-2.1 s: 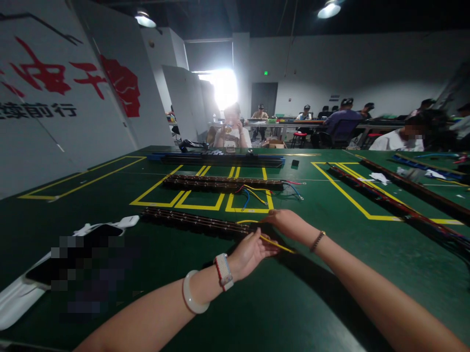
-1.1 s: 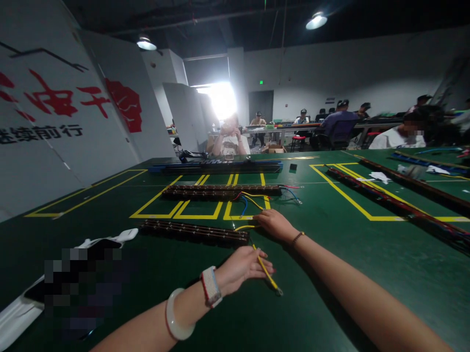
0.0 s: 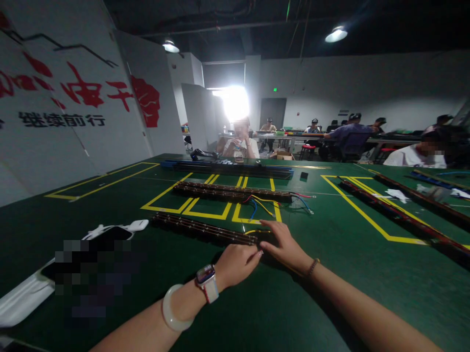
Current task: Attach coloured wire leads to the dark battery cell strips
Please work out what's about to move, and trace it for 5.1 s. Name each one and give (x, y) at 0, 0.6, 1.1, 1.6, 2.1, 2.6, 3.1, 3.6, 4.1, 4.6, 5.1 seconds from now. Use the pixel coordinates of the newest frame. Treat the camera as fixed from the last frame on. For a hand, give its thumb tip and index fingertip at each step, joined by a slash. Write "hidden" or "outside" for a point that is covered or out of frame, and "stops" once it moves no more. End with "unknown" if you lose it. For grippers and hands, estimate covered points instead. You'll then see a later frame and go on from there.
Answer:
left hand: (261, 253)/(257, 263) (261, 257)/(256, 266) (269, 256)/(270, 269) (262, 245)/(270, 254) (265, 252)/(269, 260) (263, 251)/(268, 261) (262, 249)/(269, 261) (265, 263)/(256, 279) (260, 253)/(252, 257) (257, 245)/(253, 255) (259, 246)/(252, 262)
right hand: (262, 243)/(261, 223) (262, 251)/(265, 242) (269, 249)/(270, 251) (266, 254)/(264, 256) (268, 261)/(265, 262) (269, 241)/(265, 239) (266, 237)/(264, 235) (266, 238)/(264, 234) (267, 236)/(266, 235) (257, 242)/(259, 224) (264, 243)/(263, 241)

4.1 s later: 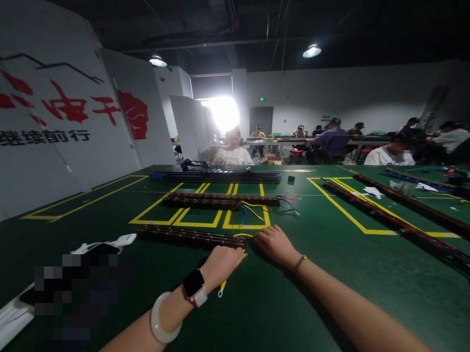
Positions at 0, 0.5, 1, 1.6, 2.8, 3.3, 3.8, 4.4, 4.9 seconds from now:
left hand: (249, 256)/(242, 262) (246, 249)/(243, 260) (248, 250)/(242, 266) (253, 240)/(261, 247) (255, 245)/(261, 246) (263, 248)/(262, 249) (257, 248)/(262, 256) (252, 257)/(246, 264) (258, 270)/(252, 280)
right hand: (257, 240)/(256, 239) (247, 246)/(249, 228) (254, 247)/(254, 246) (258, 248)/(258, 250) (262, 239)/(254, 238) (256, 240)/(249, 233) (265, 227)/(258, 223) (261, 230)/(255, 228) (243, 252)/(242, 229)

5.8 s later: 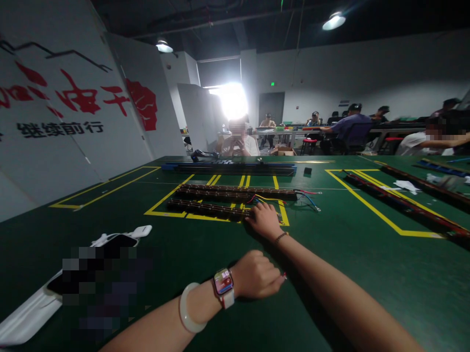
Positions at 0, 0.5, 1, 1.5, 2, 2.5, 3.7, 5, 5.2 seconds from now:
long dark cell strip with red, blue and green leads: (402, 205) (402, 205) (416, 210) (413, 208) (410, 207) (393, 182) (201, 221) (214, 227) (214, 227)
left hand: (281, 278)/(273, 283) (280, 274)/(271, 278) (279, 270)/(270, 278) (278, 268)/(270, 277) (278, 268)/(271, 277) (281, 271)/(271, 277) (288, 307)/(274, 300) (292, 251)/(298, 254) (292, 251)/(298, 255)
right hand: (247, 218)/(253, 214) (291, 206)/(290, 196) (441, 229)/(468, 222) (437, 226)/(462, 232) (436, 225)/(465, 218) (419, 201)/(448, 187) (237, 231)/(235, 217) (293, 261)/(295, 253) (292, 266)/(294, 254)

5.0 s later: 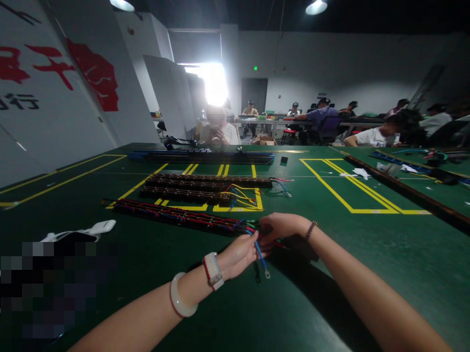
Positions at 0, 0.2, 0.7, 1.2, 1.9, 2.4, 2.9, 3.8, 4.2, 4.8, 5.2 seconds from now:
left hand: (262, 234)/(267, 236) (261, 234)/(267, 237) (259, 234)/(261, 241) (257, 235)/(259, 242) (256, 235)/(260, 242) (257, 238)/(260, 244) (256, 235)/(260, 242) (260, 237)/(257, 250) (259, 240)/(259, 249) (258, 237)/(264, 247) (261, 238)/(267, 244)
right hand: (263, 243)/(265, 235) (261, 247)/(264, 237) (265, 229)/(259, 230) (264, 221)/(259, 221) (263, 232)/(257, 231) (233, 217)/(236, 219) (265, 222)/(261, 217) (268, 211)/(269, 214) (237, 213)/(239, 212) (275, 244)/(265, 220) (270, 252)/(268, 238)

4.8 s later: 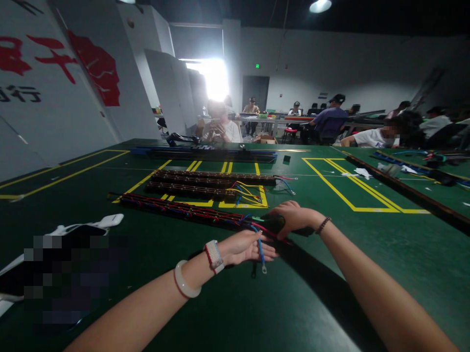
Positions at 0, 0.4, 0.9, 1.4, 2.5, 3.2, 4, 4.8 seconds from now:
left hand: (265, 232)/(270, 242) (268, 233)/(274, 238) (268, 235)/(272, 238) (264, 230)/(265, 242) (262, 235)/(267, 246) (265, 236)/(275, 245) (261, 239)/(254, 246) (261, 240)/(258, 245)
right hand: (280, 240)/(270, 216) (277, 247)/(274, 233) (267, 240)/(269, 237) (275, 217)/(269, 222) (270, 235)/(265, 232) (231, 219)/(237, 220) (273, 225)/(263, 220) (258, 245)/(255, 224)

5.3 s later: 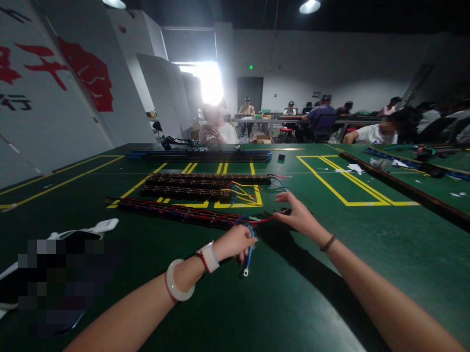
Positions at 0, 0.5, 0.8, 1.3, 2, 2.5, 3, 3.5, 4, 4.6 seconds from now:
left hand: (258, 240)/(254, 248) (264, 231)/(263, 238) (264, 235)/(267, 235) (265, 234)/(271, 237) (261, 232)/(259, 241) (260, 233)/(252, 242) (257, 230)/(262, 242) (257, 231)/(260, 235) (258, 231)/(259, 235) (261, 228)/(259, 236)
right hand: (275, 214)/(274, 201) (274, 228)/(272, 222) (273, 234)/(273, 229) (263, 241)/(269, 235) (276, 223)/(270, 223) (269, 215)/(264, 212) (264, 238)/(253, 230) (266, 214)/(262, 217) (241, 206)/(239, 207) (271, 223)/(264, 211)

